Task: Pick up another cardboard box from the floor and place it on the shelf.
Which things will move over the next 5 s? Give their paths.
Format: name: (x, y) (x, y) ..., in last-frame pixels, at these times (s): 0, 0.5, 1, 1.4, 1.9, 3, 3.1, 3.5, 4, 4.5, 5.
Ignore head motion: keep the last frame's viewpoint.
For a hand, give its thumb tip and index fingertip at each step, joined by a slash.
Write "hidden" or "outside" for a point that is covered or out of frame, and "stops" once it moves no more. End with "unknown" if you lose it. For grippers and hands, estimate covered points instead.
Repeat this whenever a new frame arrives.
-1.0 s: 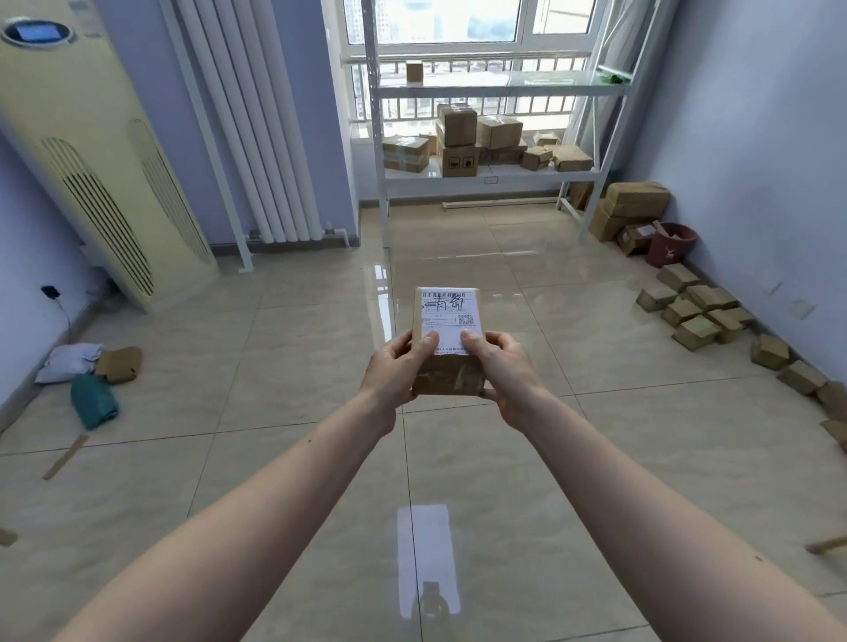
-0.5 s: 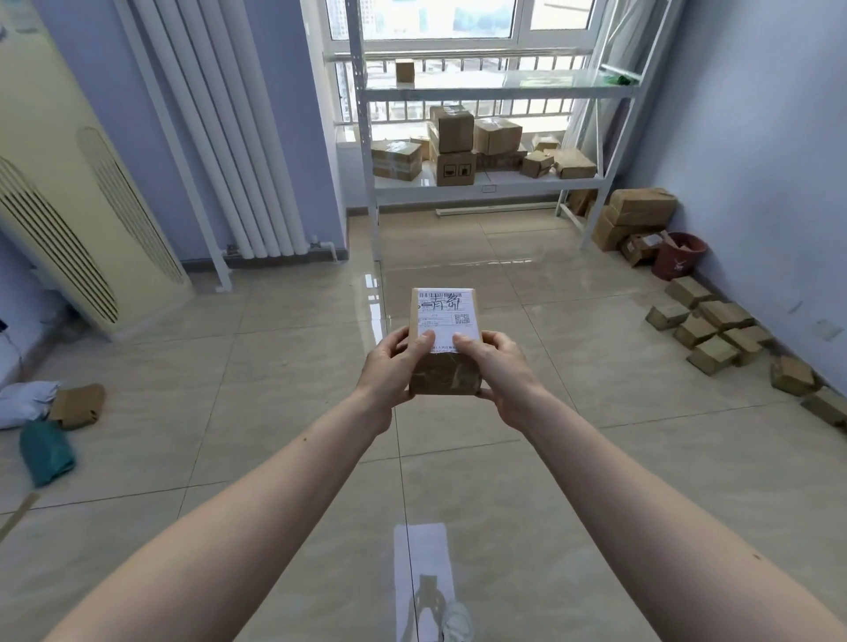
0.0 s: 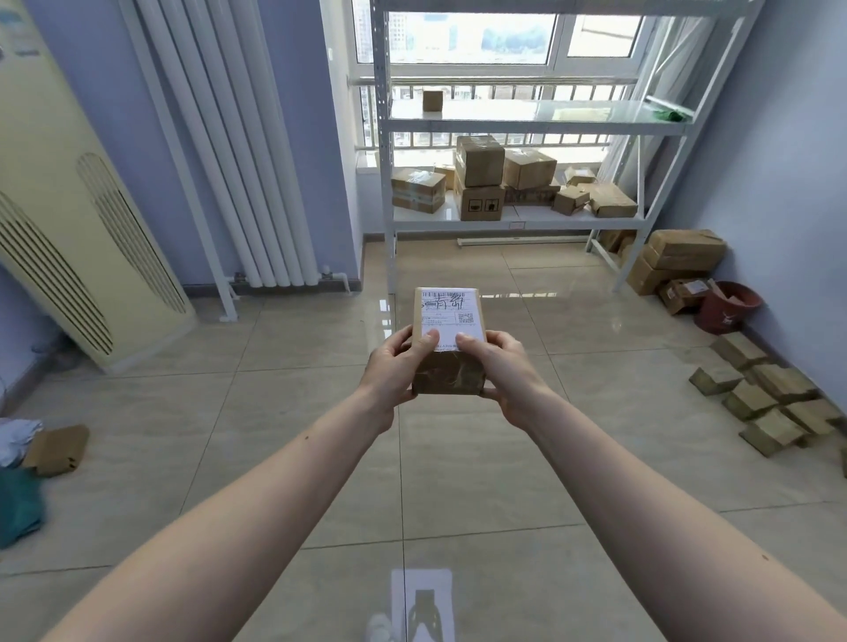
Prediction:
small cardboard box with white label: (449, 340) (424, 229) (432, 160) (436, 119) (438, 77) outside outside outside outside stops
left hand: (438, 330)/(438, 330) (416, 219)/(416, 218) (427, 152)/(425, 151) (431, 113)/(426, 116) (433, 71)/(431, 75) outside outside outside outside outside outside
right hand: (456, 334)/(467, 335) (427, 225)/(437, 230) (435, 157)/(441, 161) (437, 116)/(443, 120) (438, 74)/(448, 79) outside outside outside outside outside outside

